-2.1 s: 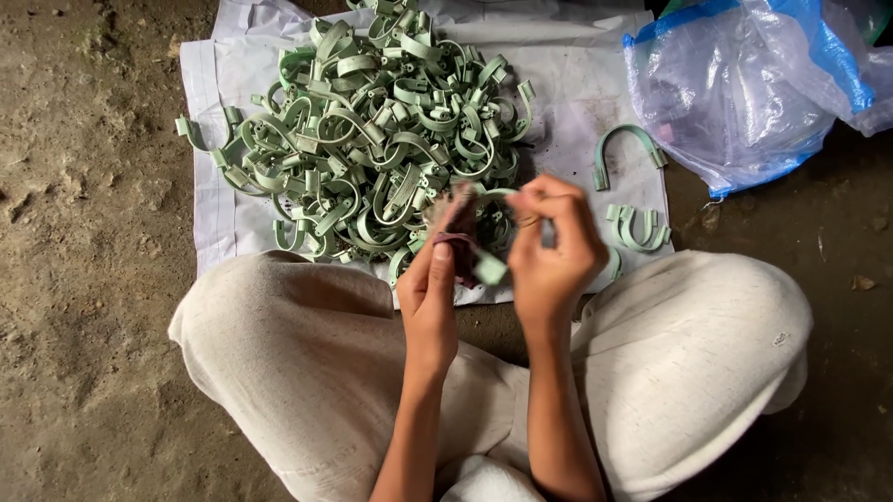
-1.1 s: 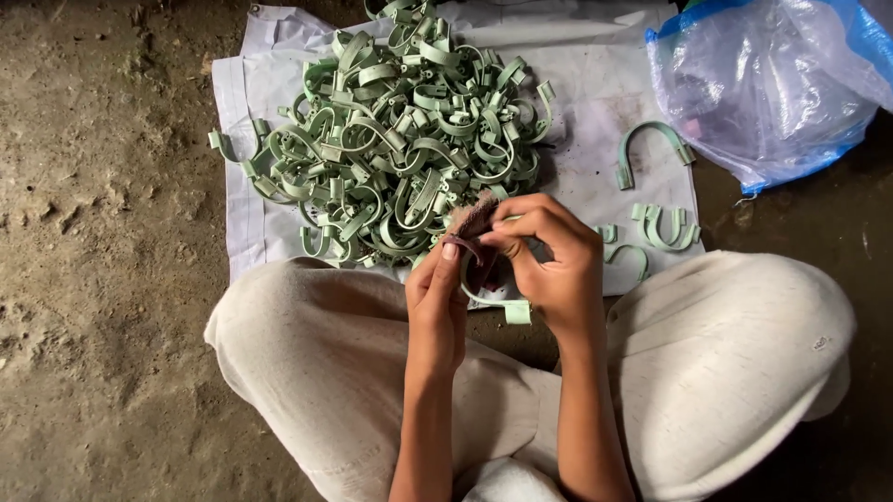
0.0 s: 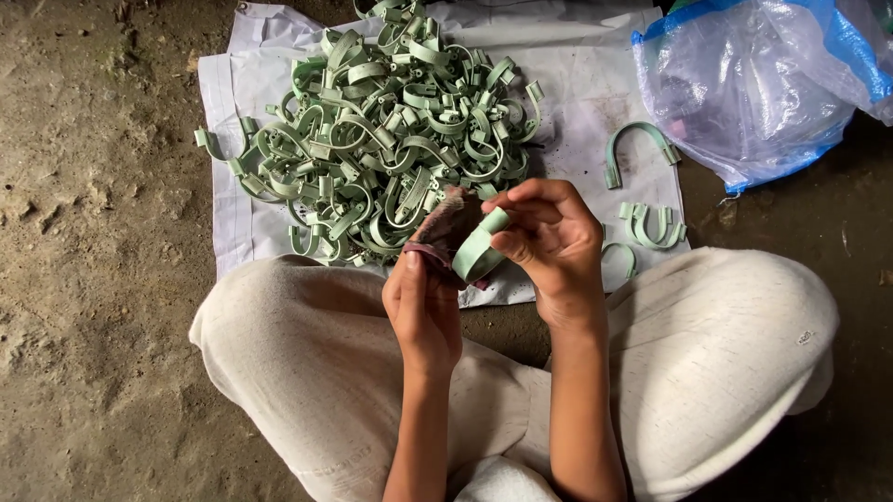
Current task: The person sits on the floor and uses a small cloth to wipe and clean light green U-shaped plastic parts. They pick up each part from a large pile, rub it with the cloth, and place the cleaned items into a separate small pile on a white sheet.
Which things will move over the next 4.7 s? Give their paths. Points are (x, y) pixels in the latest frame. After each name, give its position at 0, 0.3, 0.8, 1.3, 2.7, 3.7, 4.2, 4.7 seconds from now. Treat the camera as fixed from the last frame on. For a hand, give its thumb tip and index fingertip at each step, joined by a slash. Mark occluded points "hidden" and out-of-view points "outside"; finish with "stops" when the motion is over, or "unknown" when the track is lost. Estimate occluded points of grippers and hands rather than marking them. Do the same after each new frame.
small maroon cloth: (441, 234) (426, 232) (424, 232) (455, 226) (474, 255) (472, 245) (488, 257) (495, 285)
light green U-shaped plastic clamp: (477, 248) (479, 254) (550, 241) (477, 273) (513, 250) (528, 243) (531, 236) (547, 251)
left hand: (412, 259)/(437, 234) (396, 261)/(422, 245) (385, 250)/(414, 230) (413, 247)/(445, 220) (468, 246)/(479, 232) (439, 242)/(456, 218) (488, 253)/(480, 225) (506, 275)/(511, 255)
right hand: (491, 235)/(517, 196) (498, 246)/(512, 218) (573, 200)/(558, 179) (468, 220)/(482, 203) (518, 232)/(499, 214) (512, 233)/(507, 226) (523, 233)/(513, 219) (529, 244)/(520, 245)

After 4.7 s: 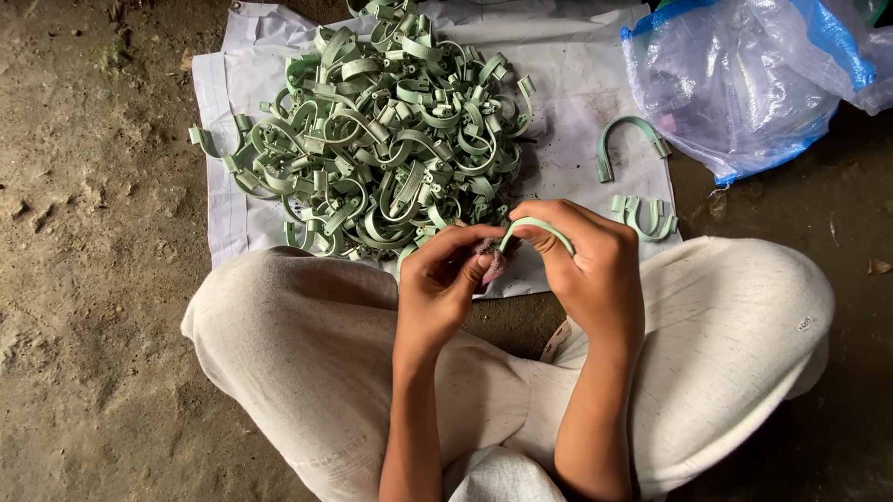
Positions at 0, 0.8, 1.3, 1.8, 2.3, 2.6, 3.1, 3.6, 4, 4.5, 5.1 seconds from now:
small maroon cloth: (487, 262) (491, 261) (480, 258) (486, 255) (479, 236) (504, 228) (595, 217) (648, 209) (638, 212) (621, 210) (607, 210)
light green U-shaped plastic clamp: (537, 226) (541, 228) (525, 214) (530, 212) (567, 198) (594, 198) (761, 257) (624, 243) (615, 239) (600, 244) (598, 243)
left hand: (498, 252)/(502, 232) (504, 263)/(497, 239) (488, 251)/(478, 228) (495, 259)/(478, 227) (451, 217)/(452, 202) (481, 215)/(482, 203) (576, 206)/(574, 198) (628, 198)/(629, 192) (620, 199)/(621, 191) (600, 200)/(601, 192) (584, 200)/(584, 191)
right hand: (519, 218)/(510, 220) (535, 220)/(515, 231) (521, 206)/(502, 217) (522, 203)/(505, 211) (598, 176)/(565, 176) (622, 181)/(583, 190) (809, 244)/(783, 224) (637, 237)/(630, 235) (640, 243)/(637, 245) (626, 240)/(627, 240) (623, 236)/(619, 229)

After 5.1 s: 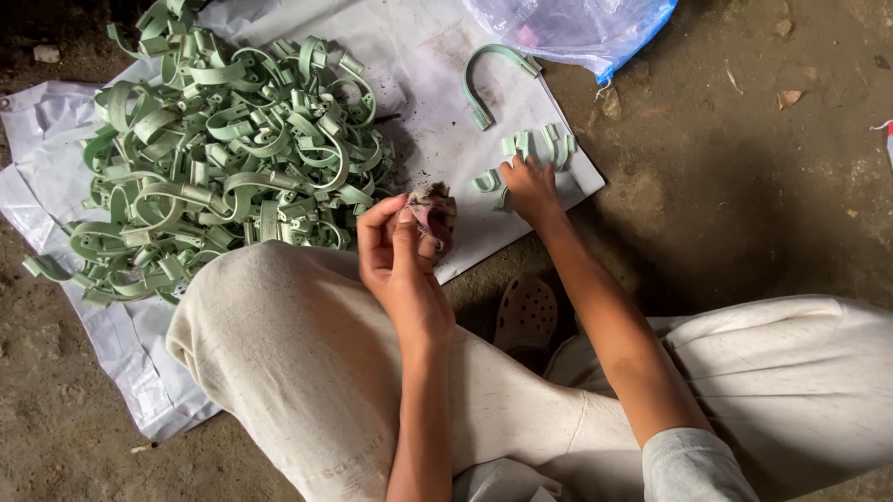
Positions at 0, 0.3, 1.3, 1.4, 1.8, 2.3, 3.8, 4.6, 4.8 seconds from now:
small maroon cloth: (430, 216) (339, 272) (151, 358) (138, 367) (161, 350) (142, 358) (177, 357) (199, 353) (204, 349)
light green U-shaped plastic clamp: hidden hidden (81, 183) (18, 202) (163, 259) (223, 332) (245, 339) (250, 363) (256, 362)
left hand: (399, 217)/(397, 206) (284, 277)/(270, 267) (113, 364)/(99, 347) (102, 375)/(95, 348) (120, 357)/(100, 326) (79, 396)/(75, 360) (166, 364)/(193, 354) (175, 353)/(218, 378) (179, 348)/(226, 373)
right hand: (517, 185)/(510, 180) (405, 170)/(400, 169) (23, 127)/(61, 85) outside (159, 228)/(182, 229) (214, 286)/(242, 241) (225, 288)/(231, 275) (211, 317)/(209, 295) (215, 310)/(210, 285)

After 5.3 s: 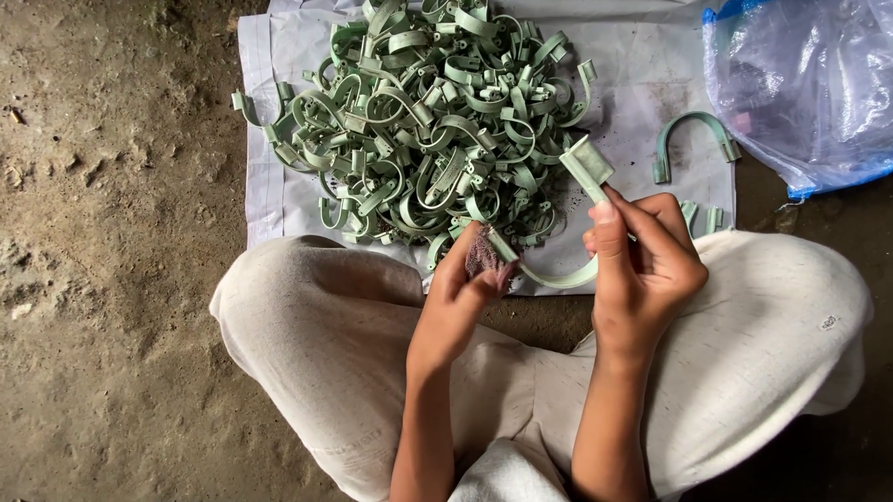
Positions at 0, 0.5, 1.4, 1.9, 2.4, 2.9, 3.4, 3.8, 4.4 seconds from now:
small maroon cloth: (487, 259) (448, 259) (476, 250) (460, 249) (487, 260) (465, 256) (463, 260) (488, 265) (480, 252)
light green U-shaped plastic clamp: (569, 276) (569, 273) (546, 259) (526, 265) (550, 258) (539, 271) (537, 286) (562, 291) (554, 283)
left hand: (494, 278)/(501, 250) (424, 261)/(446, 246) (496, 247)/(493, 235) (467, 233)/(483, 273) (493, 258)/(503, 261) (469, 252)/(475, 246) (464, 254)/(480, 280) (500, 265)/(506, 281) (483, 246)/(492, 279)
right hand: (604, 205)/(605, 187) (624, 205)/(623, 188) (584, 200)/(584, 187) (554, 206)/(553, 196) (598, 198)/(589, 186) (578, 212)/(577, 198) (567, 229)/(566, 214) (592, 232)/(594, 217) (588, 224)/(590, 210)

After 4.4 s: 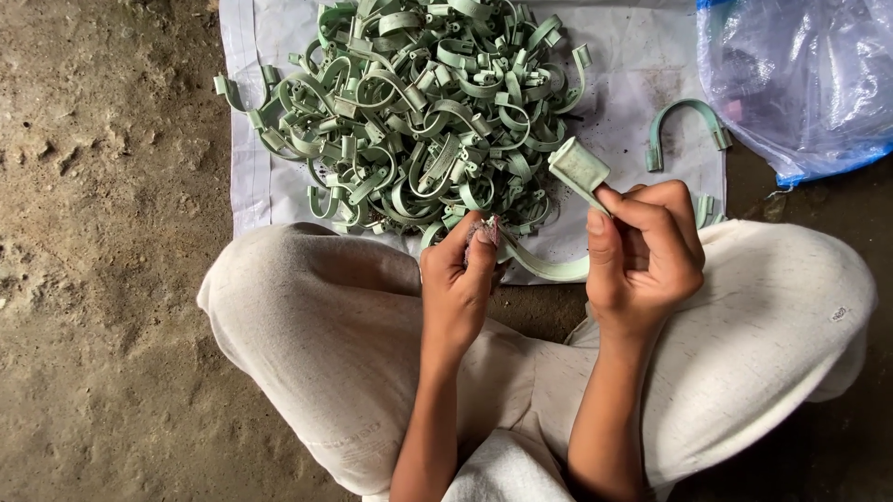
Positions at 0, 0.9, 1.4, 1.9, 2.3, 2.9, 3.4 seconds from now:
small maroon cloth: (483, 237) (465, 242) (485, 230) (493, 230) (478, 217) (474, 213) (486, 222)
light green U-shaped plastic clamp: (561, 268) (581, 239) (544, 210) (535, 241) (540, 231) (519, 216) (522, 220)
left hand: (487, 230)/(496, 265) (454, 223)/(508, 227) (476, 219)/(475, 210) (458, 208)/(478, 202) (455, 206)/(478, 191) (448, 206)/(470, 196) (473, 208)/(477, 198)
right hand: (598, 207)/(599, 192) (542, 191)/(518, 177) (579, 175)/(567, 175) (580, 185)/(606, 160) (574, 197)/(577, 171) (544, 213)/(555, 187) (547, 223)/(547, 200)

